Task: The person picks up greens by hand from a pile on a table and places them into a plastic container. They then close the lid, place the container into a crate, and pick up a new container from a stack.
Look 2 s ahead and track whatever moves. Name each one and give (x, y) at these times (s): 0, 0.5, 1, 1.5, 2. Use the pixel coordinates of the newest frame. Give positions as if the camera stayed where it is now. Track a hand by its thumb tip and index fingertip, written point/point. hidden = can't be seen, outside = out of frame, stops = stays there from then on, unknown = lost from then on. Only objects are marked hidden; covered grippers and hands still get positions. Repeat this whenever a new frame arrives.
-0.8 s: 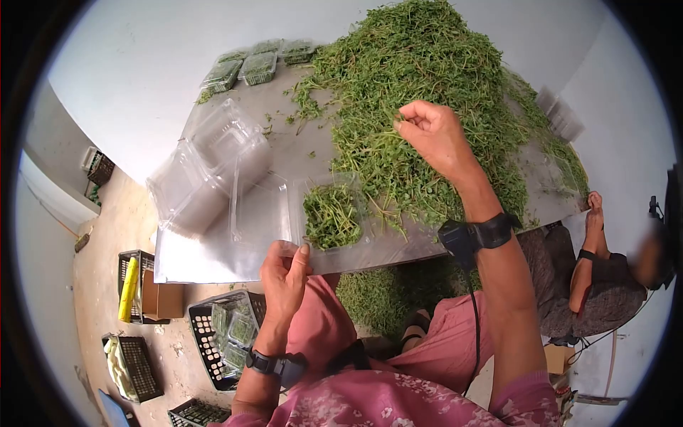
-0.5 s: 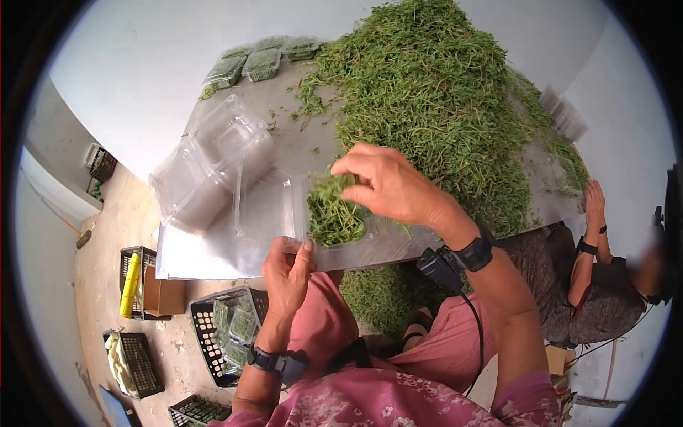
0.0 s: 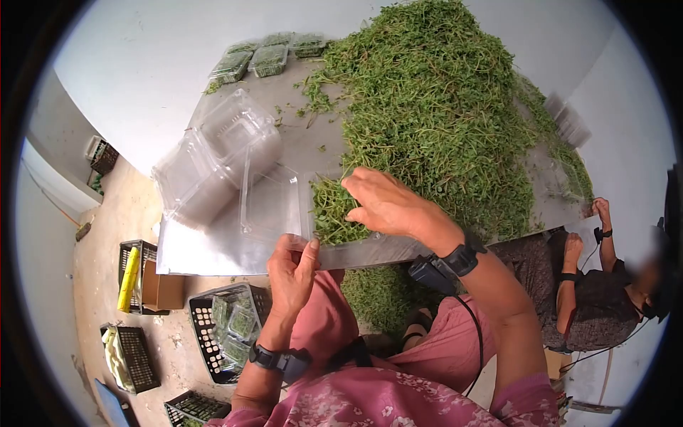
left hand: (315, 241)/(308, 251) (314, 242)/(307, 252) (311, 240)/(308, 250) (316, 263)/(307, 267) (385, 244)/(357, 205)
right hand: (353, 213)/(347, 187) (351, 215)/(330, 210) (331, 226)/(329, 223) (355, 177)/(345, 168) (350, 177)/(343, 169)

